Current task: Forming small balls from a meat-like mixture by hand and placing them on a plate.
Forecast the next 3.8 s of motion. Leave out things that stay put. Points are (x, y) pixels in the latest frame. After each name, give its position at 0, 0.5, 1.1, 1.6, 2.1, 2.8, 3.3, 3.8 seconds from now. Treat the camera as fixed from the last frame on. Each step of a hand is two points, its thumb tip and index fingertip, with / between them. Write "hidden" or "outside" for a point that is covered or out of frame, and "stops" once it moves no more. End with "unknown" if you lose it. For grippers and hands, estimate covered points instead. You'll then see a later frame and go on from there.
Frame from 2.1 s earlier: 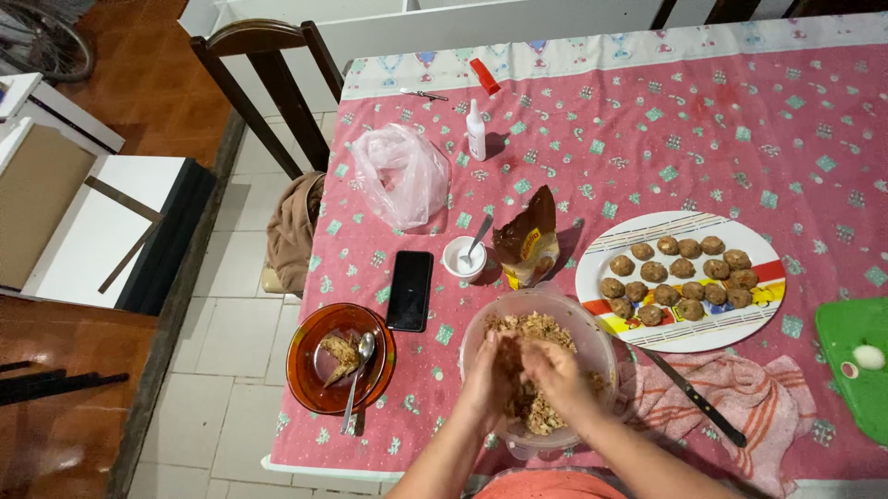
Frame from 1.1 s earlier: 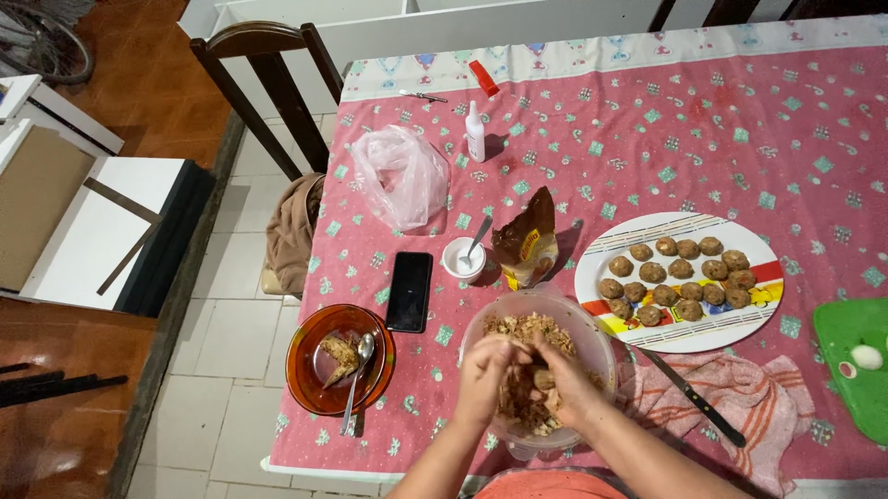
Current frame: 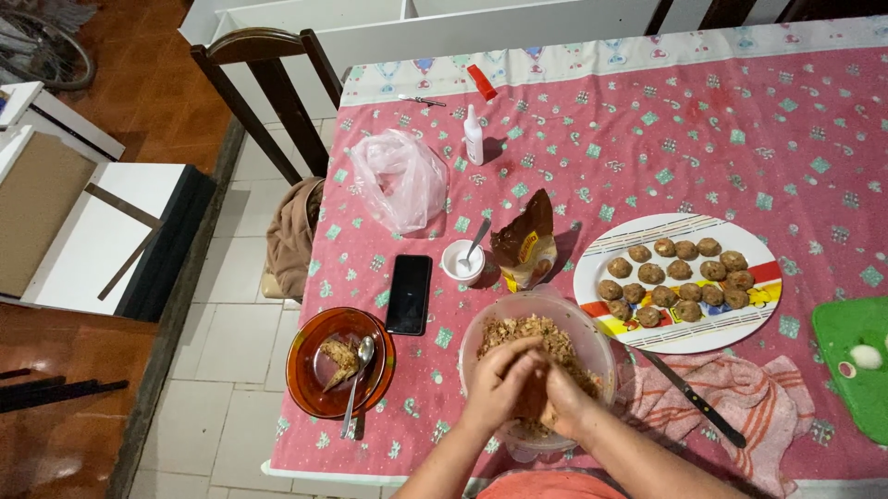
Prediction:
brown meatball: (533, 385) (510, 372) (503, 380) (539, 382) (514, 386) (532, 382) (517, 378) (511, 381)
left hand: (528, 356)/(537, 341) (496, 339)/(525, 348) (493, 343)/(495, 376) (510, 350)/(521, 361) (484, 340)/(529, 352) (523, 365)/(534, 355) (498, 343)/(529, 359) (502, 349)/(510, 373)
right hand: (533, 339)/(505, 363) (522, 345)/(515, 365) (534, 341)/(517, 340) (540, 340)/(522, 351) (525, 364)/(498, 360) (544, 338)/(514, 348) (520, 353)/(507, 363) (523, 361)/(511, 341)

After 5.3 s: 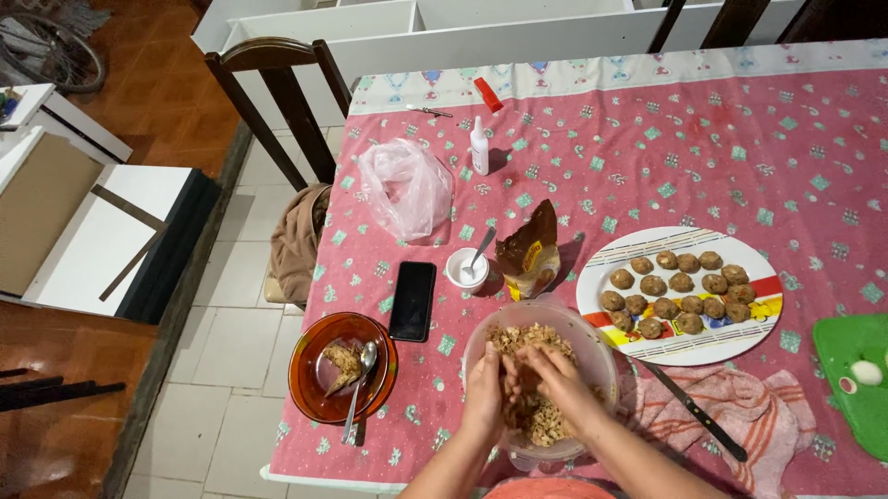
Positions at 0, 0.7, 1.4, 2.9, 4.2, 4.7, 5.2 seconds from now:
left hand: (488, 346)/(509, 373) (495, 347)/(525, 348) (533, 373)/(535, 351) (529, 367)/(524, 381) (497, 349)/(506, 376) (531, 371)/(536, 375) (496, 351)/(518, 373)
right hand: (535, 352)/(521, 352) (519, 366)/(515, 366) (551, 349)/(517, 352) (542, 350)/(506, 378) (532, 345)/(521, 345) (547, 345)/(527, 367) (534, 350)/(518, 349)

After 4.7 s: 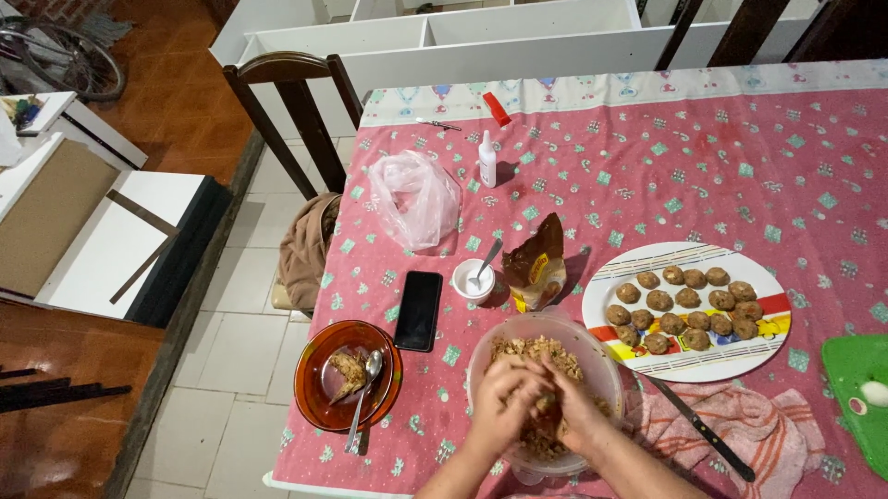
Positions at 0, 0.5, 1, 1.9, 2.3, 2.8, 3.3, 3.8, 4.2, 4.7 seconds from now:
brown meatball: (542, 398) (520, 396) (544, 391) (551, 400) (687, 308) (740, 345) (696, 333) (705, 341) stops
left hand: (537, 385)/(541, 389) (501, 364)/(522, 387) (512, 366)/(525, 357) (510, 380)/(543, 383) (522, 393)/(515, 382) (531, 396)/(519, 386) (518, 384)/(513, 367) (499, 384)/(488, 356) (465, 367)/(460, 349) (467, 365)/(461, 350)
right hand: (552, 358)/(531, 381) (540, 364)/(524, 363) (555, 351)/(526, 371) (547, 361)/(531, 368) (691, 311)/(690, 288) (725, 353)/(738, 333) (684, 337)/(689, 321) (527, 391)/(529, 342) (503, 403)/(492, 347) (506, 399)/(491, 369)

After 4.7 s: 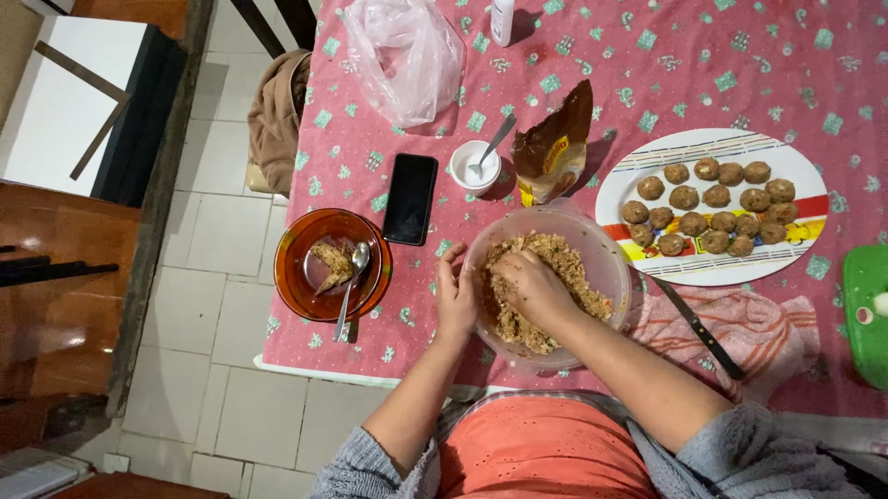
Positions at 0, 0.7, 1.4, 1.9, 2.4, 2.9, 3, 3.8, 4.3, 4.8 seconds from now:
brown meatball: hidden (555, 284) (536, 288) (544, 286) (552, 283) (561, 280) (555, 280) (508, 289) (504, 291) (548, 298)
left hand: (467, 263)/(462, 246) (469, 264)/(466, 250) (469, 263)/(469, 252) (453, 260)/(465, 250) (438, 247)/(440, 235) (454, 251)/(461, 241) (466, 252)/(474, 244) (497, 265)/(515, 268) (493, 258)/(500, 287) (539, 284)/(555, 290)
right hand: (508, 298)/(494, 267) (546, 272)/(532, 255) (522, 272)/(518, 282) (512, 274)/(533, 303) (517, 341)/(482, 308) (564, 264)/(539, 260) (562, 257)/(546, 248) (574, 234)/(575, 274) (595, 234)/(533, 247) (570, 248)/(538, 271)

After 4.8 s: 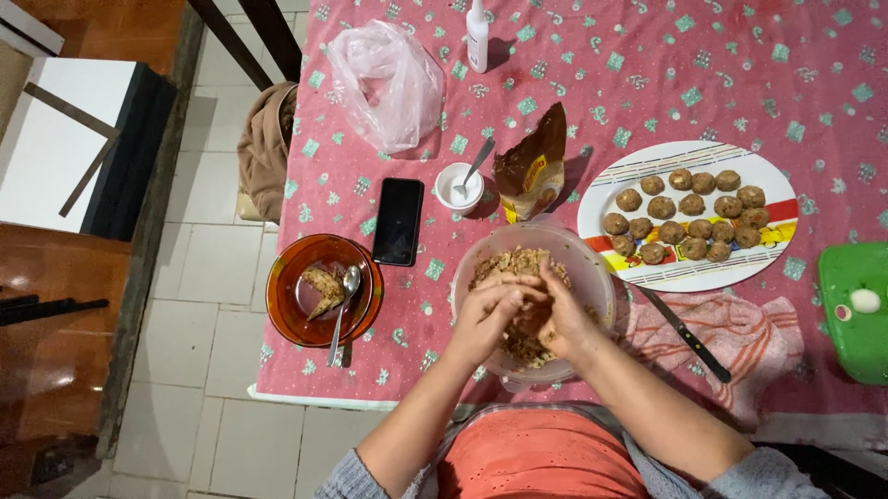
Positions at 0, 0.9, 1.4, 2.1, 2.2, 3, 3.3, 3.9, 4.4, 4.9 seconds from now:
brown meatball: (533, 309) (486, 300) (524, 309) (496, 310) (497, 310) (537, 297) (496, 297) (527, 304) (513, 300) (506, 304)
left hand: (520, 295)/(537, 301) (472, 266)/(491, 282) (504, 290)/(522, 302) (467, 267)/(508, 267) (476, 269)/(499, 293) (451, 266)/(498, 259) (464, 263)/(496, 256) (510, 286)/(539, 288) (468, 266)/(514, 264) (496, 275)/(499, 308)
right hand: (552, 260)/(522, 284) (560, 281)/(508, 276) (550, 263)/(504, 289) (555, 291)/(502, 299) (571, 281)/(524, 289) (550, 256)/(539, 296) (548, 301)/(494, 283) (560, 261)/(510, 278) (541, 282)/(507, 298) (568, 255)/(531, 270)

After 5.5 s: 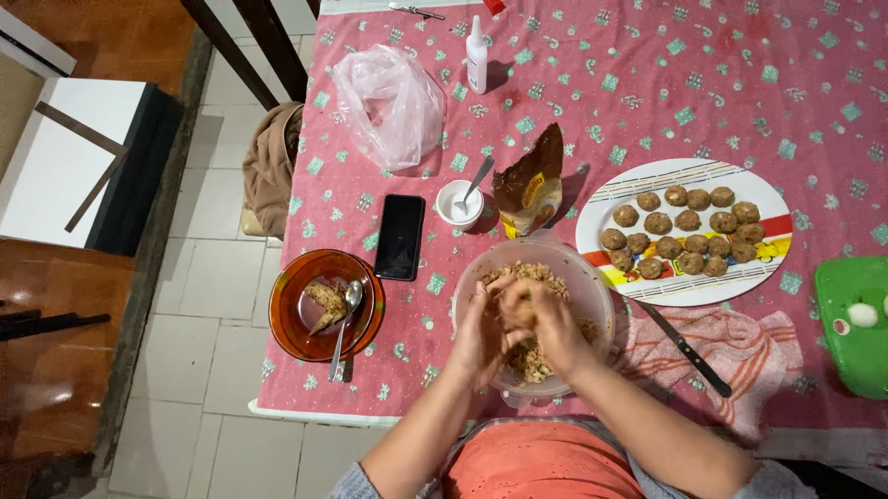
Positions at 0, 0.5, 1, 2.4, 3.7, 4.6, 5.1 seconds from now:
brown meatball: (522, 310) (500, 317) (629, 264) (671, 267) stops
brown meatball: hidden hidden hidden hidden (548, 319) (512, 329) (502, 316)
left hand: (481, 285)/(514, 279) (486, 285)/(493, 317) (476, 289)/(494, 292) (448, 286)/(464, 291) (447, 280)/(460, 285) (482, 283)/(526, 293) (492, 279)/(493, 306)
right hand: (546, 288)/(516, 311) (551, 270)/(521, 274) (606, 270)/(613, 252) (541, 339)/(521, 316) (534, 293)/(535, 306) (523, 297)/(510, 316) (525, 284)/(524, 284)

